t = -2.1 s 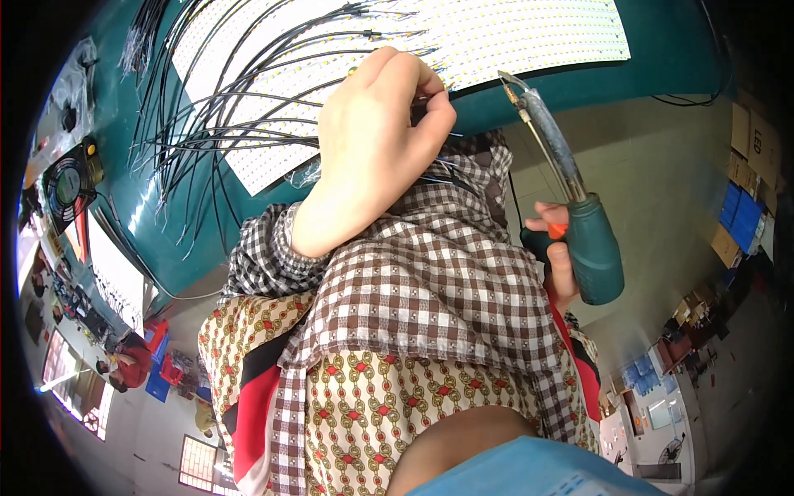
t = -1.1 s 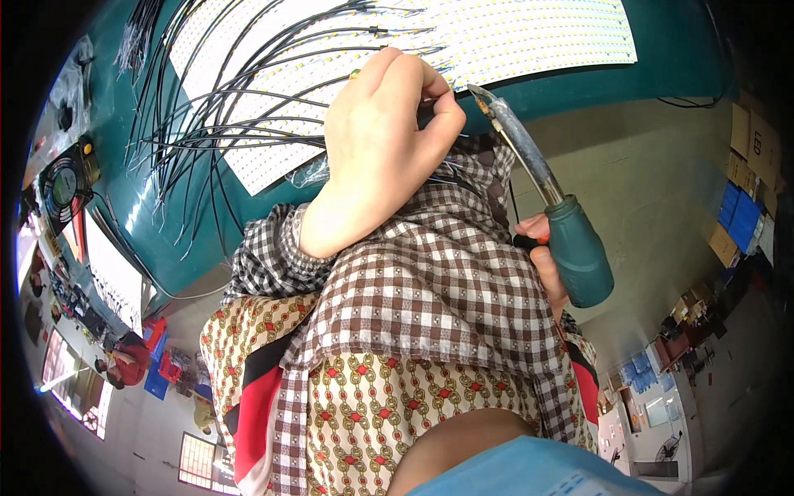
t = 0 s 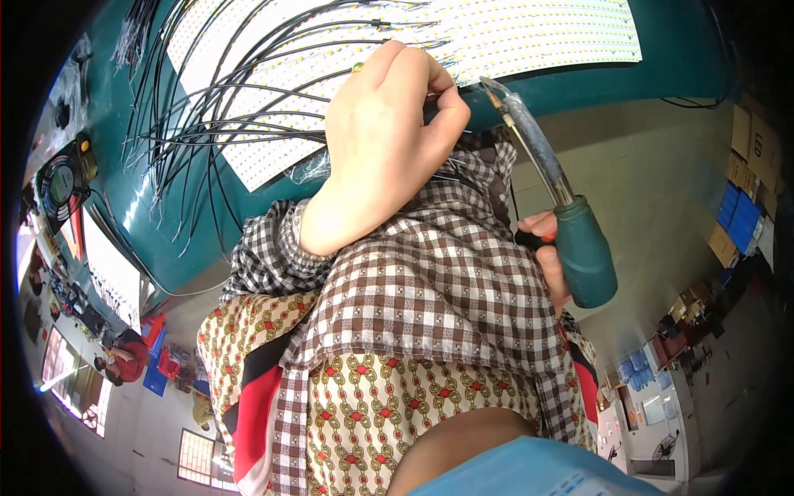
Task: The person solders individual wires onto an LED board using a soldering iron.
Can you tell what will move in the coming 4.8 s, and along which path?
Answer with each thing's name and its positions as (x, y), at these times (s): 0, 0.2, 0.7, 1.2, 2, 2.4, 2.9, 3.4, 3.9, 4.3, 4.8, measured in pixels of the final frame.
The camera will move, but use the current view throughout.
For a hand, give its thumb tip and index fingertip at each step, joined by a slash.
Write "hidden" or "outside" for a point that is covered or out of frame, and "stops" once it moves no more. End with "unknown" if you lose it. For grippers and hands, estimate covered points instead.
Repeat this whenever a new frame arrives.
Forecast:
green soldering gun: (573, 219) (585, 212) (688, 131) (684, 54) (675, 28) (662, 17) (659, 19) (663, 25) (658, 26) (661, 19) (669, 30)
small bunch of loose black wires: (452, 174) (452, 174) (452, 174) (452, 174) (336, 147) (328, 130) (296, 144) (286, 142) (277, 162) (253, 183) hidden
left hand: (437, 88)/(429, 86) (446, 92)/(436, 89) (414, 114)/(399, 75) (260, 120)/(240, 92) (332, 159)/(358, 117) (345, 123)/(353, 107) (337, 165)/(336, 135) (292, 157)/(297, 127) (282, 164)/(288, 141) (257, 182)/(253, 177) unknown
right hand: (528, 252)/(549, 211) (555, 241)/(549, 205) (706, 148)/(672, 90) (704, 71)/(675, 28) (704, 52)/(669, 6) (687, 29)/outside (684, 27)/outside (688, 37)/outside (680, 31)/outside (680, 29)/outside (686, 37)/outside

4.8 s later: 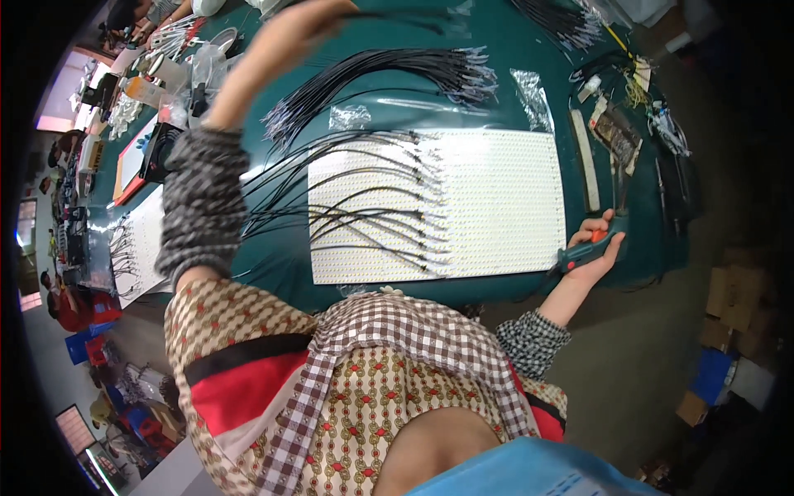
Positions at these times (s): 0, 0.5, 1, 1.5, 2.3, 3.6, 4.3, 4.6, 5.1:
green soldering gun: (610, 236) (625, 267) (619, 262) (619, 256) (613, 247) (610, 250) (610, 249) (619, 255) (611, 247)
white LED board with attached black wires: (437, 202) (437, 202) (437, 202) (437, 202) (437, 202) (452, 212) (446, 193) (371, 131) (413, 148)
small bunch of loose black wires: (347, 15) (368, 71) hidden hidden hidden hidden hidden hidden hidden
left hand: (336, 23)/(349, 9) (367, 79)/(381, 51) (329, 149)/(324, 128) (328, 160)/(324, 146) (336, 252)/(343, 202) (329, 239)/(334, 174) (313, 199)/(311, 172) (235, 38)/(251, 14) (504, 75)/(539, 112)
right hand: (622, 238)/(608, 212) (637, 273)/(624, 244) (629, 273)/(621, 243) (629, 264)/(619, 236) (623, 251)/(610, 229) (623, 254)/(607, 229) (620, 254)/(607, 230) (629, 260)/(619, 236) (622, 251)/(612, 227)

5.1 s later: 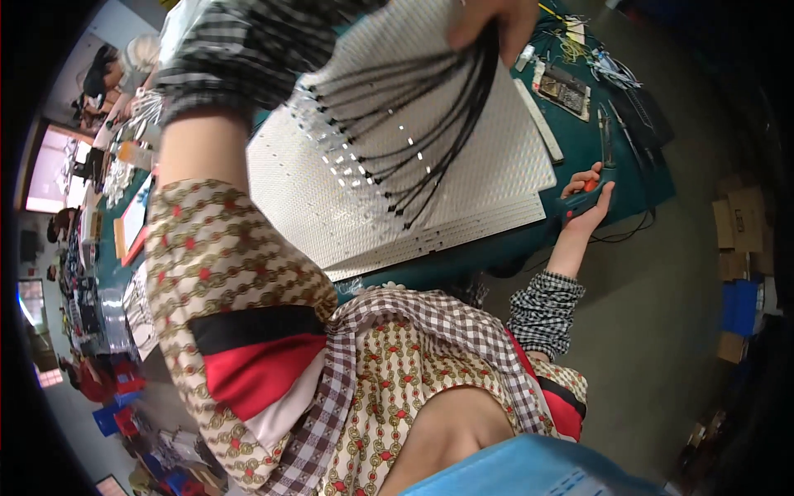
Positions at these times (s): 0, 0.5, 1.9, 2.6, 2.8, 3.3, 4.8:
green soldering gun: (602, 184) (604, 185) (569, 168) (563, 192) (569, 202) (573, 190) (525, 208)
white LED board with attached black wires: (372, 143) (413, 180) (420, 199) stops
left hand: (443, 44)/(490, 70) (499, 112)/(520, 135) (277, 216)/(287, 193) (381, 154)/(376, 143) (380, 165)/(380, 155) (388, 167)/(387, 155) unknown
right hand: (613, 185)/(598, 163) (616, 188)/(598, 164) (570, 169)/(549, 155) (564, 203)/(543, 187) (569, 216)/(548, 198) (575, 203)/(549, 184) (510, 236)/(507, 227)

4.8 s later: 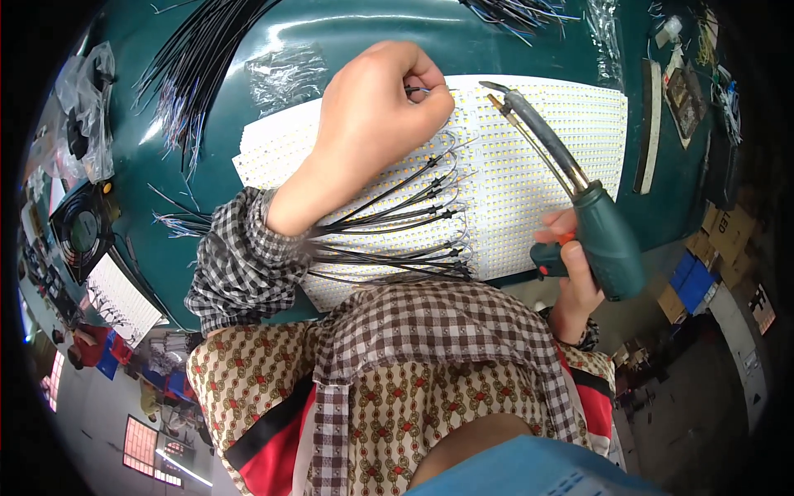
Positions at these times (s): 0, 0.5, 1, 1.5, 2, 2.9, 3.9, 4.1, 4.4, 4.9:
green soldering gun: (593, 208) (575, 207) (571, 206) (573, 210) (584, 208) (596, 208) (591, 213) (588, 216) (573, 220) (564, 217)
right hand: (567, 243)/(560, 215) (545, 244)/(542, 221) (541, 241)/(541, 222) (540, 242)/(542, 223) (548, 246)/(549, 222) (569, 236)/(561, 207) (566, 242)/(557, 212) (560, 247)/(553, 218) (543, 251)/(541, 227) (536, 248)/(534, 231)

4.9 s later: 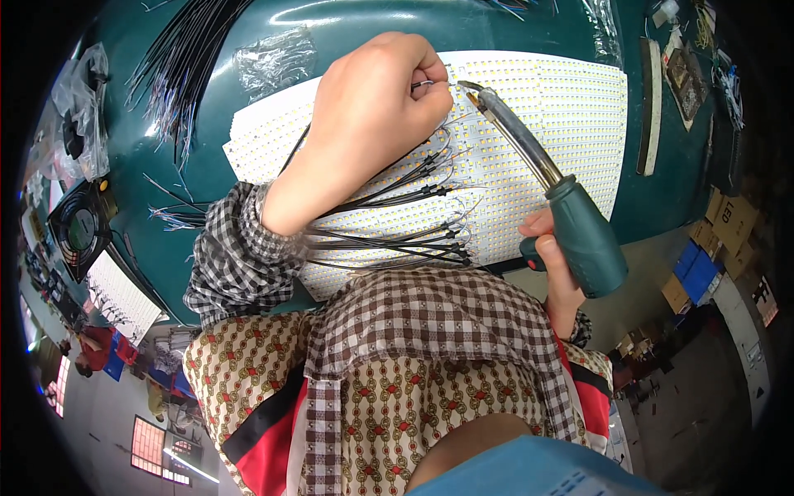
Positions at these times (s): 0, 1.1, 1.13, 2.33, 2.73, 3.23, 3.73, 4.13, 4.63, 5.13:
green soldering gun: (568, 203) (573, 205) (574, 206) (597, 204) (591, 210) (583, 210) (569, 212) (563, 212) (561, 210) (556, 208)
right hand: (539, 237)/(537, 219) (541, 238)/(539, 223) (541, 238)/(539, 223) (573, 233)/(563, 203) (561, 241)/(556, 209) (550, 243)/(546, 212) (540, 244)/(537, 217) (535, 243)/(532, 225) (513, 248)/(550, 194) (507, 245)/(544, 193)

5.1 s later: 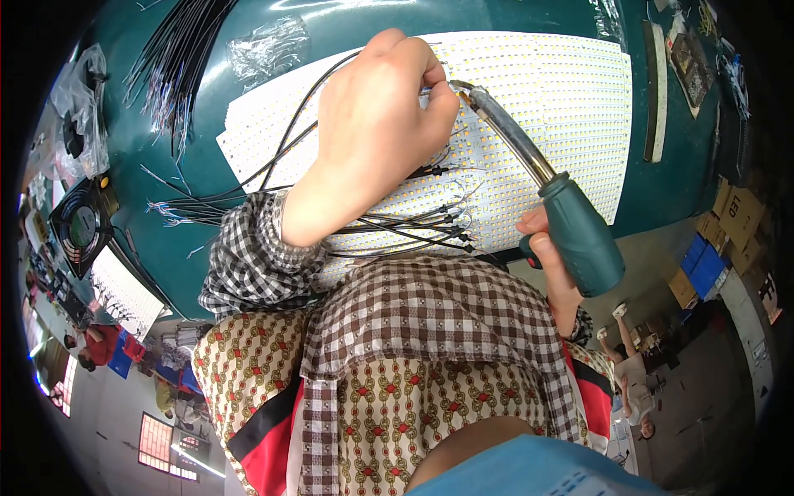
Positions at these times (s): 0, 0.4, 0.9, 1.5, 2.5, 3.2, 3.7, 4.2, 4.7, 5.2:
green soldering gun: (562, 200) (572, 201) (611, 183) (609, 179) (611, 202) (595, 218) (564, 216) (557, 216) (587, 209) (610, 144)
left hand: (432, 85)/(423, 79) (436, 83)/(425, 82) (377, 114)/(377, 82) (423, 121)/(409, 111) (420, 108)/(416, 100) (436, 99)/(427, 93) (436, 99)/(425, 93) (435, 104)/(427, 99) (439, 109)/(426, 106) (421, 88)/(415, 64)
right hand: (512, 238)/(549, 184) (537, 237)/(537, 218) (599, 220)/(582, 164) (609, 206)/(581, 153) (600, 242)/(586, 183) (568, 252)/(559, 210) (534, 247)/(532, 227) (510, 250)/(545, 200) (563, 231)/(550, 219) (632, 151)/(603, 109)

